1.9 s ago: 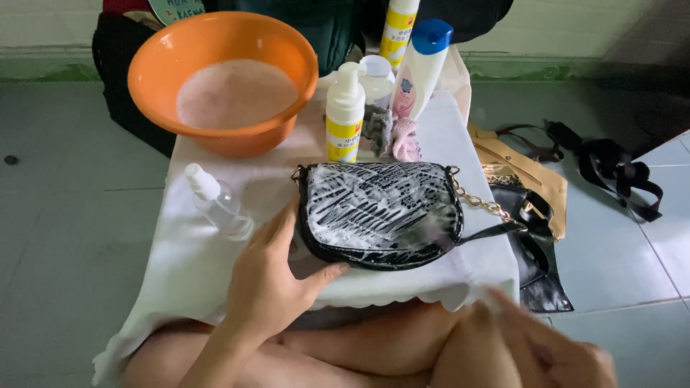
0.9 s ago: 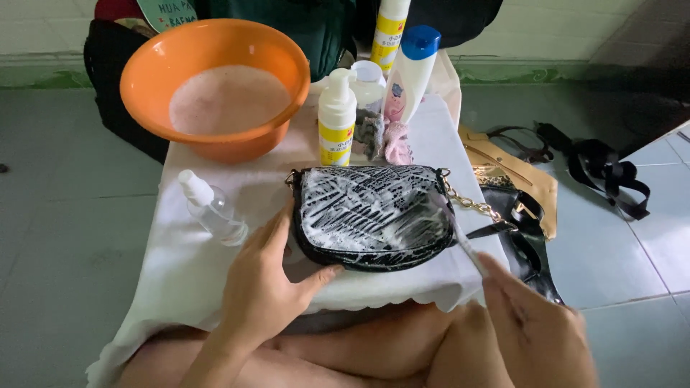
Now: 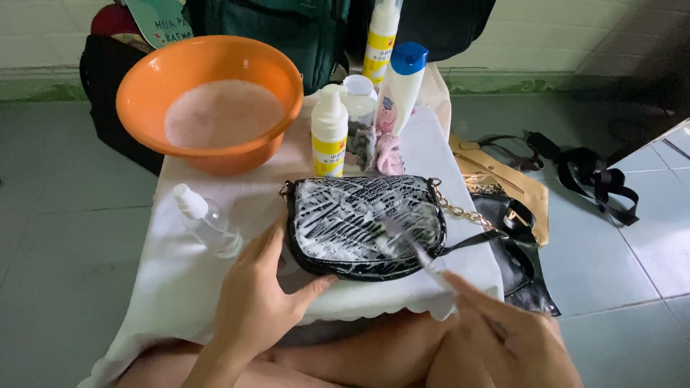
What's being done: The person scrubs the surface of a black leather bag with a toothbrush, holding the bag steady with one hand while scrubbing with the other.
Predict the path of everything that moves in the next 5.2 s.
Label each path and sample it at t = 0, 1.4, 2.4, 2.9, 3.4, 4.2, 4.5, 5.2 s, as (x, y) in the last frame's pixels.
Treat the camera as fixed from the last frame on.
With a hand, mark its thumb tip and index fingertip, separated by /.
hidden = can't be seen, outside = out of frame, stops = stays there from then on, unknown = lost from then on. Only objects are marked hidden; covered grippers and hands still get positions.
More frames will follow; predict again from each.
purple and white toothbrush: (429, 265) (420, 213) (357, 216) (383, 241) (407, 258) (407, 283) (421, 269) (408, 298)
left hand: (327, 281)/(292, 211) (327, 280)/(289, 209) (331, 287)/(297, 226) (333, 289)/(291, 216) (334, 287)/(298, 217) stops
right hand: (468, 314)/(455, 284) (434, 257)/(429, 229) (381, 262)/(372, 251) (410, 294)/(392, 262) (443, 319)/(423, 275) (449, 329)/(428, 300) (459, 321)/(443, 295) (442, 339)/(426, 323)

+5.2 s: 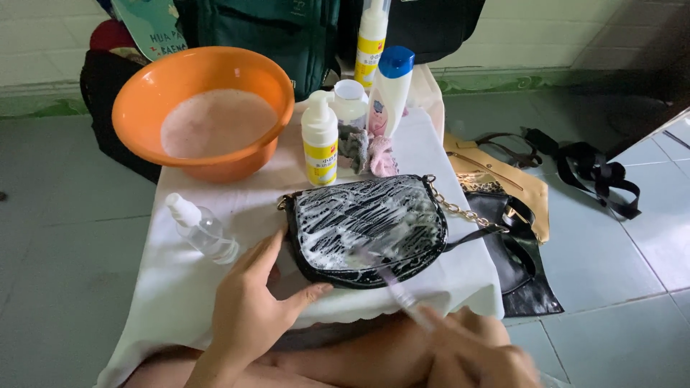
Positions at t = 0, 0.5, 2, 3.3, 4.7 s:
purple and white toothbrush: (404, 297) (430, 293) (387, 260) (357, 234) (393, 234)
left hand: (325, 288)/(290, 224) (325, 287)/(290, 223) (325, 282)/(289, 222) (324, 287)/(277, 216) (326, 287)/(298, 221)
right hand: (440, 337)/(423, 322) (467, 345)/(439, 312) (424, 310)/(407, 277) (386, 288)/(372, 276) (420, 291)/(404, 251)

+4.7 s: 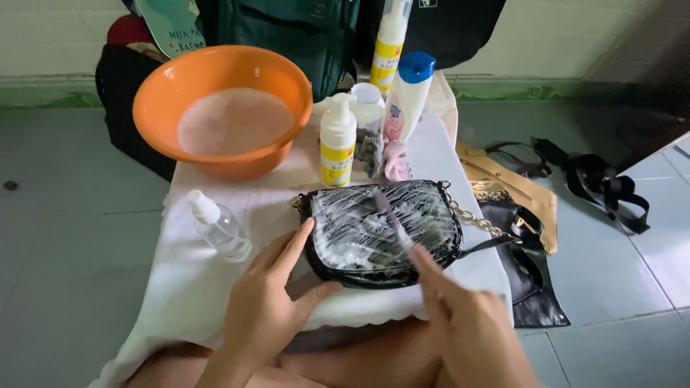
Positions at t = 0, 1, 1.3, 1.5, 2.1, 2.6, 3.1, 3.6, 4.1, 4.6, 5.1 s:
purple and white toothbrush: (405, 239) (443, 257) (425, 262) (446, 231) (413, 230) (388, 234) (365, 239) (353, 242) (364, 264) (376, 268) (378, 288)
right hand: (431, 298)/(416, 257) (473, 323)/(456, 280) (458, 315)/(438, 276) (464, 284)/(454, 252) (434, 265)/(422, 240) (417, 272)/(395, 246) (398, 273)/(372, 248) (387, 284)/(364, 256) (401, 313)/(382, 270) (416, 318)/(392, 275) (437, 348)/(399, 306)

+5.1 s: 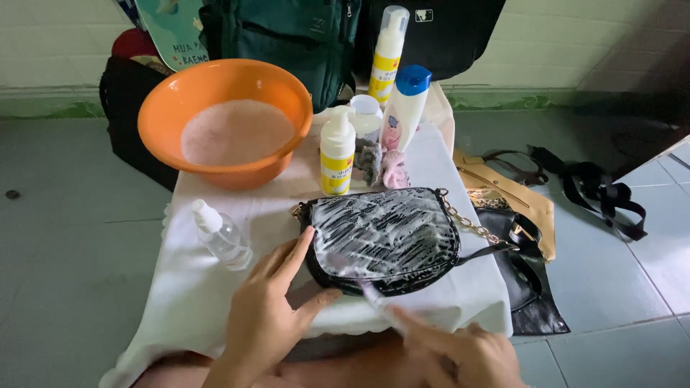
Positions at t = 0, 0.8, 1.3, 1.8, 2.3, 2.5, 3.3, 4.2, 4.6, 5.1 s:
purple and white toothbrush: (377, 300) (391, 316) (418, 312) (429, 314) (439, 310) (463, 280) (425, 261) (390, 245) (361, 251) (357, 253)
right hand: (437, 361)/(399, 318) (419, 337)/(438, 323) (456, 363)/(440, 331) (450, 323)/(457, 342) (463, 350)/(450, 326) (481, 332)/(479, 294) (451, 314)/(438, 275) (414, 291)/(401, 267) (392, 297)/(372, 266) (391, 296)/(369, 263)

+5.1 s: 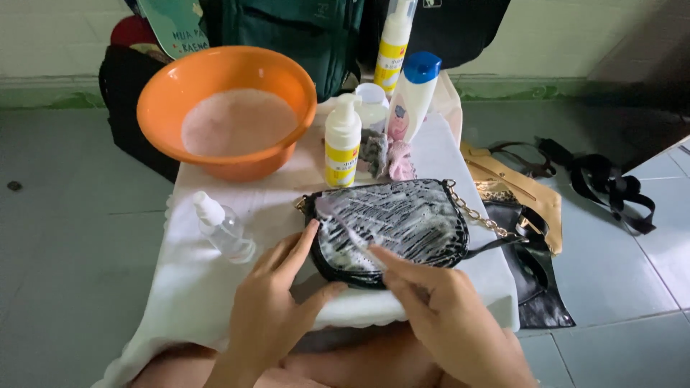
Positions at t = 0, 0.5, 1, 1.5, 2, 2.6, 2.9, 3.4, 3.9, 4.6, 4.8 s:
purple and white toothbrush: (362, 245) (384, 269) (427, 274) (473, 287) (489, 288) (482, 285) (484, 277) (451, 282) (457, 261) (420, 249) (428, 230)
right hand: (397, 288)/(375, 255) (425, 317)/(401, 284) (461, 328)/(447, 294) (501, 331)/(490, 300) (521, 331)/(514, 302) (513, 329)/(502, 298) (518, 321)/(504, 295) (495, 329)/(477, 302) (497, 305)/(476, 276) (450, 288)/(429, 258) (452, 276)/(436, 249)

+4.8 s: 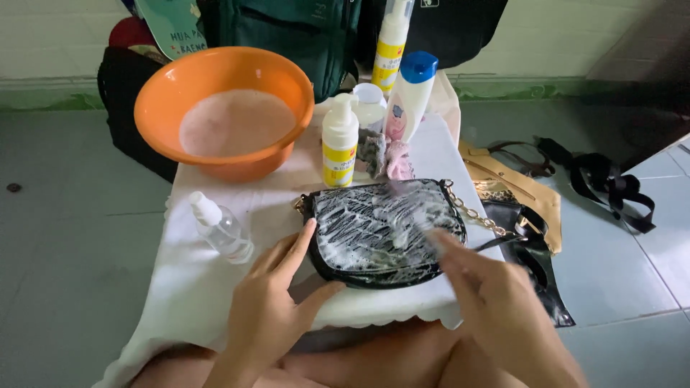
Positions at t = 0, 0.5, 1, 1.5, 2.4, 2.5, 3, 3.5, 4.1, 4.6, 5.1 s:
purple and white toothbrush: (425, 226) (416, 225) (386, 224) (364, 224) (397, 250) (405, 252) (411, 267) (443, 273) (447, 285) (457, 283) (450, 273)
right hand: (449, 271)/(433, 245) (440, 269)/(428, 248) (418, 269)/(404, 260) (399, 257)/(377, 237) (436, 299)/(417, 268) (434, 304)/(420, 268) (453, 324)/(429, 280) (476, 324)/(465, 289) (480, 340)/(473, 324) (487, 333)/(481, 312) (483, 331)/(475, 314)

